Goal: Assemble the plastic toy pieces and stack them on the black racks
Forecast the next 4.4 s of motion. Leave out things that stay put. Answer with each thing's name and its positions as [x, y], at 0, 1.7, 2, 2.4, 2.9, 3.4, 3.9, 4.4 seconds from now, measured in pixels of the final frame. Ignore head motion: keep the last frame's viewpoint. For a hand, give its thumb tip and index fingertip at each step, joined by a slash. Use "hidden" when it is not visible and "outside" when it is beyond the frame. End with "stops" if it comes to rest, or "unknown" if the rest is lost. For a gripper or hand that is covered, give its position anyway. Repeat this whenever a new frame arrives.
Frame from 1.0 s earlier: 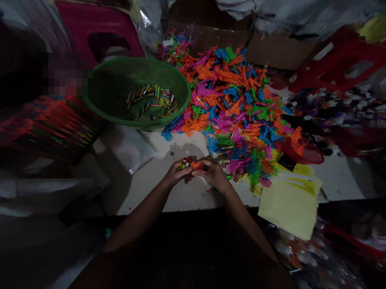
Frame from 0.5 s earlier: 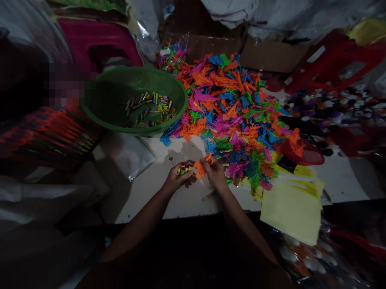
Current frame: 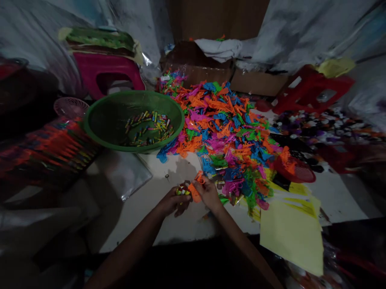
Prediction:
handful of small colorful cylinders: [182, 192] hidden hidden [173, 184] [177, 186] [172, 184] [174, 186] [175, 187]
orange plastic toy piece: [196, 188] [177, 186] [183, 180] [176, 172] stops
orange plastic toy piece: hidden hidden hidden [201, 176] [195, 185] [203, 183] [190, 185] [190, 185]
right hand: [193, 180]/[195, 185] [180, 192]/[181, 181] [187, 189]/[192, 175] [199, 172]/[203, 177] [197, 182]/[201, 183] [205, 188]/[203, 187] [198, 190]/[197, 190] [196, 193]/[196, 193]

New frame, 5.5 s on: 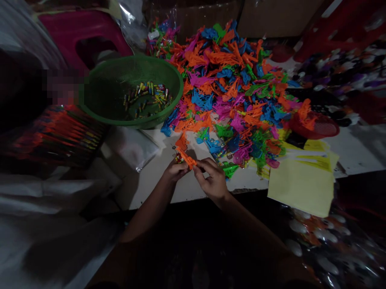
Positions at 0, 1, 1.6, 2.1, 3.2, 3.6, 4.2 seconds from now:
handful of small colorful cylinders: [179, 159] [180, 157] [181, 157] [183, 157] [185, 157] stops
orange plastic toy piece: [189, 160] [192, 157] [192, 155] [195, 155] [206, 146] [205, 149] [209, 142]
left hand: [190, 165]/[187, 166] [191, 161]/[190, 162] [192, 161]/[192, 162] [195, 161]/[196, 159] [196, 156]/[197, 151] [198, 158]/[198, 157] [195, 155]/[194, 153]
right hand: [196, 167]/[190, 164] [199, 164]/[195, 162] [196, 162]/[197, 160] [201, 160]/[202, 163] [202, 149]/[200, 153] [201, 151]/[198, 156] [208, 143]/[208, 146]

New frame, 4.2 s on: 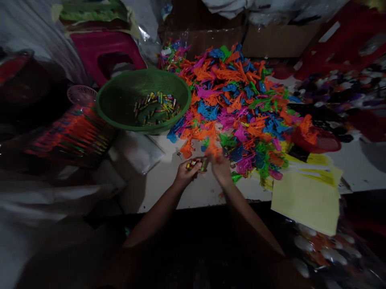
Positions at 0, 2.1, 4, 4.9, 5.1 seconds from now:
left hand: [200, 162]/[198, 160] [197, 158]/[194, 154] [203, 163]/[199, 162] [236, 149]/[229, 152] [231, 155]/[226, 160]
right hand: [213, 151]/[212, 154] [212, 122]/[215, 123] unknown

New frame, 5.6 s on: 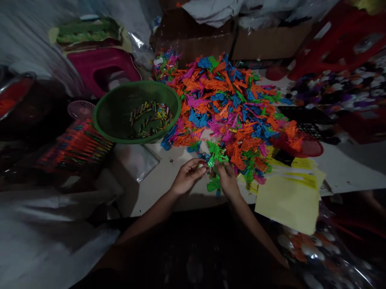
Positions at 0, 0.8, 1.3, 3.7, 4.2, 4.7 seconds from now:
green plastic toy piece: [216, 156] [212, 155] [254, 164] hidden hidden hidden
black plastic grid rack: hidden hidden hidden hidden [96, 9] [183, 183]
black plastic grid rack: hidden hidden hidden hidden [86, 39] [175, 195]
left hand: [206, 168]/[206, 161] [205, 171]/[205, 161] [200, 185]/[197, 173] unknown
right hand: [217, 161]/[217, 169] [209, 161]/[205, 166] [244, 166]/[246, 160] unknown

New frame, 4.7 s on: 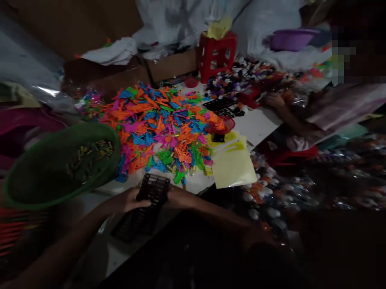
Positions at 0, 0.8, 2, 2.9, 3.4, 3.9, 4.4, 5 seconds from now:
black plastic grid rack: [145, 202] [146, 196] [131, 195] stops
black plastic grid rack: [139, 218] [140, 213] hidden hidden hidden [169, 193] stops
yellow sticker backing sheet: [233, 167] [238, 163] [172, 195] [164, 192] [158, 199] [186, 229] [170, 240] [170, 240]
yellow printed label: hidden hidden hidden hidden hidden [166, 155] [152, 206] [155, 203]
yellow printed label: hidden hidden hidden hidden hidden [163, 270] [156, 270] [156, 270]
left hand: [149, 200]/[153, 193] [158, 198]/[150, 183] [179, 174]/[180, 165] [166, 170]/[169, 176] [152, 187]/[155, 194] [168, 230]/[169, 228] [155, 235]/[154, 235] [155, 232]/[156, 231]
right hand: [166, 189]/[165, 191] [256, 152]/[258, 153] [196, 164]/[194, 149] [175, 176]/[170, 172] [169, 215]/[163, 218] [169, 156]/[169, 153] [152, 195]/[155, 188] [154, 194]/[155, 189]

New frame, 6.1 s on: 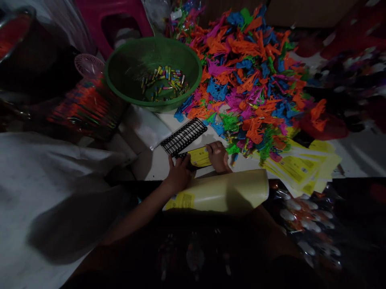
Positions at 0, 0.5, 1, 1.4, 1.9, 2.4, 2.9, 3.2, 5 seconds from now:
black plastic grid rack: [184, 136] [184, 136] [184, 136] [184, 136] [184, 136] [184, 136] [184, 136] [184, 136] [231, 142]
yellow sticker backing sheet: [218, 193] [218, 193] [261, 188] [244, 190] [256, 164] [266, 162] [258, 153] [231, 130] [234, 120]
yellow printed label: [200, 157] [200, 156] [211, 156] [227, 157] stops
yellow printed label: [180, 201] [180, 201] [205, 181] [211, 187] [229, 179] [224, 166] [220, 161] [317, 170] hidden
left hand: [190, 175]/[190, 175] [191, 175]/[191, 174] [213, 140]/[207, 142] [225, 155]/[222, 153] [235, 168]/[234, 149] [237, 144]/[231, 152] [228, 133]/[222, 136] [201, 112]/[199, 110] [217, 141]/[211, 135]
right hand: [207, 145]/[206, 148] [195, 177]/[190, 169] [261, 157]/[239, 133] [259, 201]/[246, 173] [246, 172]/[252, 156] [231, 160]/[231, 149] [237, 170]/[232, 166] [377, 189]/[365, 183] unknown

